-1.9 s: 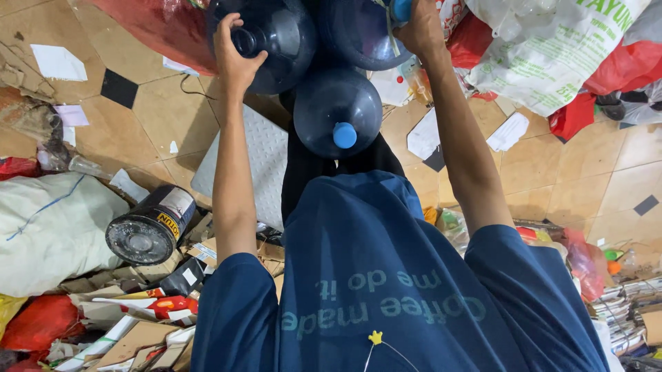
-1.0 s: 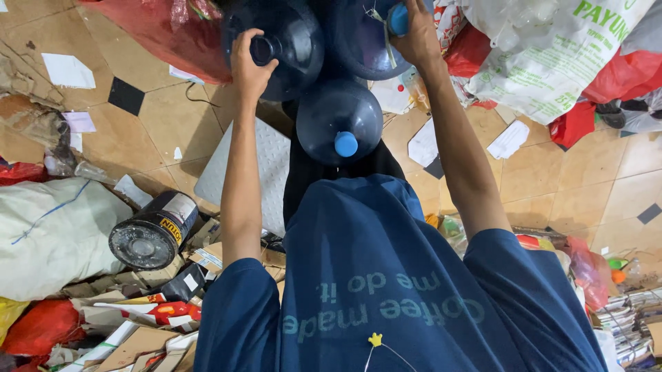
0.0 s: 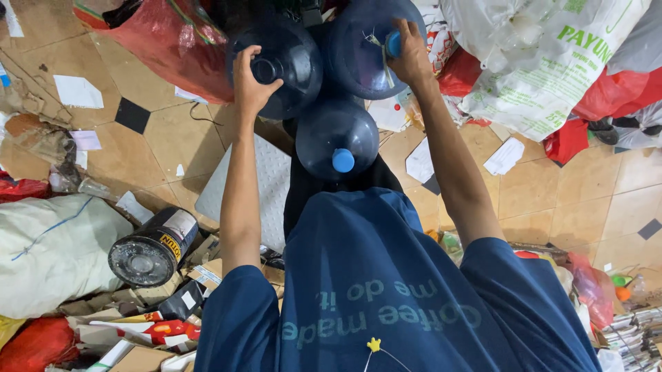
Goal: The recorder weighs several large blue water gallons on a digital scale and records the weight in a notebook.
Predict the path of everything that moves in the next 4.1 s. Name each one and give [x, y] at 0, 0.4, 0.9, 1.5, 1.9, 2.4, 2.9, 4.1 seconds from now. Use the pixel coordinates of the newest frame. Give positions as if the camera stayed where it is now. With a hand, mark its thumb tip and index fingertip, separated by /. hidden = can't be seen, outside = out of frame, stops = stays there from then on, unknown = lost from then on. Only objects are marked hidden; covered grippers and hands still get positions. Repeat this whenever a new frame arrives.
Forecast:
blue water jug without cap: [275, 67] [275, 67] [273, 67] [274, 67] [272, 68] [272, 67] [271, 68] [188, 100]
blue capped water jug with string: [374, 49] [374, 47] [372, 43] [376, 50] [369, 53] [371, 53] [368, 55] [306, 36]
left hand: [281, 81]/[259, 48] [282, 81]/[261, 48] [282, 82]/[261, 50] [282, 83]/[261, 49] [280, 82]/[258, 49] [280, 83]/[256, 49] [279, 85]/[254, 50] [192, 129]/[165, 134]
right hand: [388, 59]/[394, 18] [385, 53]/[381, 26] [384, 49]/[382, 14] [390, 55]/[390, 30] [381, 57]/[387, 31] [385, 59]/[393, 18] [391, 62]/[398, 20] [396, 45]/[400, 31]

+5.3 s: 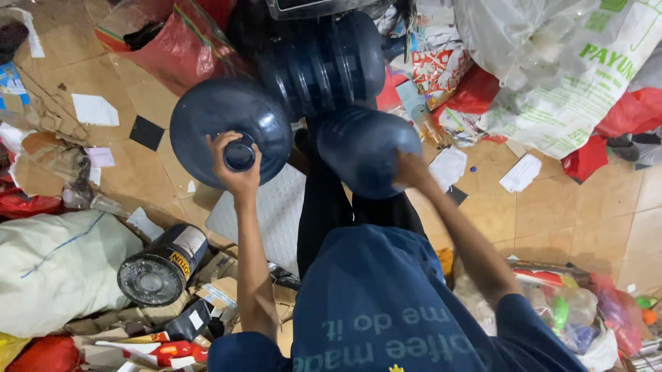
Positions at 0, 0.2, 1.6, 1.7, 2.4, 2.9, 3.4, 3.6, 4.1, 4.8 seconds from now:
blue water jug without cap: [231, 131] [233, 132] [247, 176] [264, 161] [331, 108] [332, 109] [331, 111] [334, 117] stops
blue capped water jug: [367, 151] [376, 149] [349, 179] stops
left hand: [255, 140]/[240, 135] [252, 143]/[237, 138] [205, 246]/[159, 251] [179, 230]/[134, 229] [257, 117]/[274, 114] [286, 111]/[256, 105] [276, 132]/[252, 123] [307, 126]/[280, 108] [341, 106]/[325, 84] outside
right hand: [396, 179]/[398, 142] [439, 168]/[420, 134] [342, 131]/[341, 122] [376, 110]/[349, 109] [391, 107]/[419, 84] [388, 104]/[418, 75] [405, 108]/[431, 78] [383, 109]/[403, 78] [349, 78]/[359, 35] outside

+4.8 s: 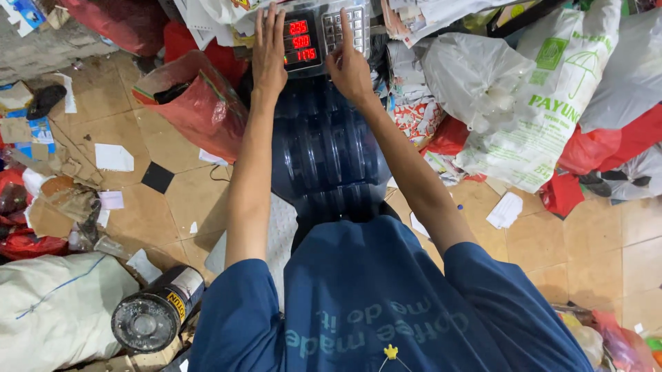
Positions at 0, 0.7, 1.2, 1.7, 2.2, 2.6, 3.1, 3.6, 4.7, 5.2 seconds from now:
left hand: [274, 56]/[282, 10] [288, 77]/[282, 12] [274, 67]/[277, 3] [278, 71]/[275, 6] [285, 75]/[277, 7] [282, 72]/[276, 8] [272, 62]/[276, 7] [277, 60]/[278, 6] stops
right hand: [329, 61]/[346, 16] [345, 59]/[366, 19] [353, 61]/[358, 12] [346, 73]/[348, 28] [341, 81]/[340, 42] [344, 87]/[341, 51] [344, 78]/[346, 37] [344, 92]/[342, 58] [351, 83]/[358, 45] [346, 98]/[349, 62]

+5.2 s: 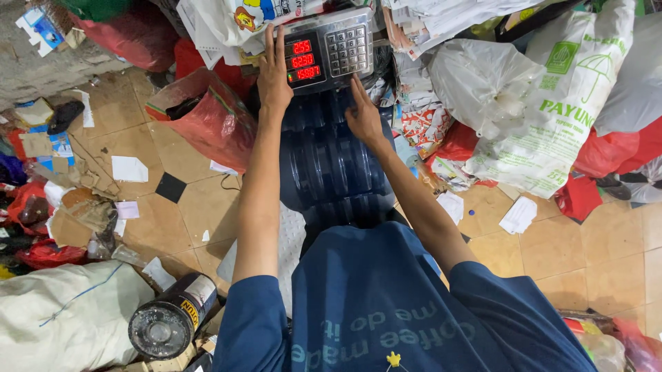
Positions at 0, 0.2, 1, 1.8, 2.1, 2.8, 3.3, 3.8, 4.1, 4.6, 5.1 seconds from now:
small notebook: hidden hidden hidden outside outside [339, 196] [342, 204] [342, 197] [342, 191] [347, 195] [329, 187]
left hand: [283, 80]/[279, 27] [284, 82]/[281, 27] [284, 81]/[282, 27] outside outside [319, 178]/[336, 178] [309, 177]/[341, 173] [304, 179]/[333, 166] [305, 176]/[329, 163] [316, 177]/[338, 168] [312, 192]/[325, 177]
right hand: [352, 110]/[354, 74] [353, 101]/[356, 64] [350, 100]/[354, 60] outside outside [339, 158]/[325, 161] [341, 164]/[323, 154] [343, 155]/[332, 153] [341, 169]/[335, 146] [353, 181]/[342, 156] [331, 207]/[336, 176]

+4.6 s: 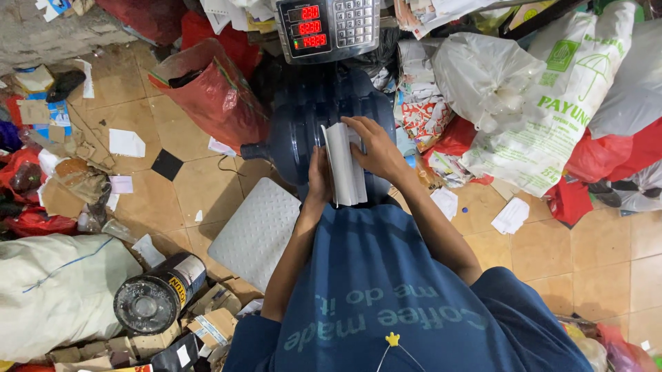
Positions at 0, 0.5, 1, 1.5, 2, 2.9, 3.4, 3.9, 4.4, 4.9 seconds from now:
small notebook: [344, 164] [328, 157] [327, 163] [323, 167] [341, 165] [386, 177] [378, 165] stops
blue pencil: hidden [328, 150] [320, 159] [331, 148] [371, 160] [399, 179] [396, 185] [397, 182] stops
left hand: [315, 148]/[337, 141] [310, 163]/[324, 151] [306, 169]/[332, 164] [309, 170]/[328, 163] [298, 156]/[324, 143] [346, 171]/[368, 161] [336, 169]/[362, 164] [339, 168]/[365, 155] [337, 169]/[363, 159] [333, 170]/[357, 157]
right hand: [352, 146]/[343, 119] [328, 173]/[335, 141] [329, 175]/[329, 164] [330, 171]/[327, 162] [356, 143]/[342, 145] [362, 160]/[375, 165] [350, 165]/[366, 177] stops

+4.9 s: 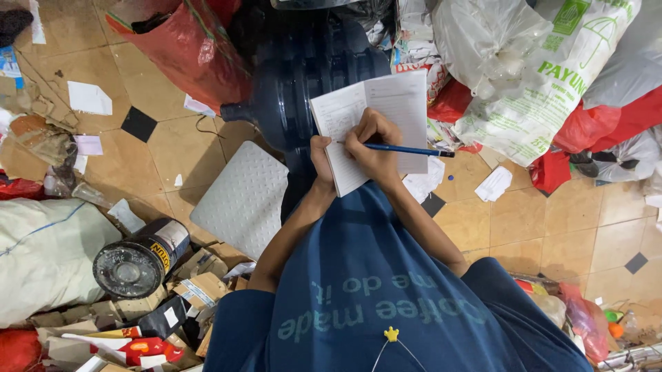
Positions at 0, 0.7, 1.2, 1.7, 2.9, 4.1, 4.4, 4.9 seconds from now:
small notebook: [370, 130] [365, 136] [365, 140] [361, 141] [355, 135] stops
blue pencil: [398, 149] [396, 153] [398, 161] [387, 168] [399, 169] [408, 168] [408, 170] [403, 172]
left hand: [326, 137]/[352, 123] [322, 141]/[349, 135] [322, 149]/[351, 129] [321, 151]/[349, 131] [306, 143]/[337, 123] [310, 145]/[341, 124] stops
right hand: [346, 132]/[365, 145] [348, 134]/[364, 149] [359, 128]/[372, 136] [349, 136]/[364, 142] [354, 140]/[372, 150] [363, 138]/[379, 153] [363, 138]/[379, 154] [359, 141]/[375, 155]

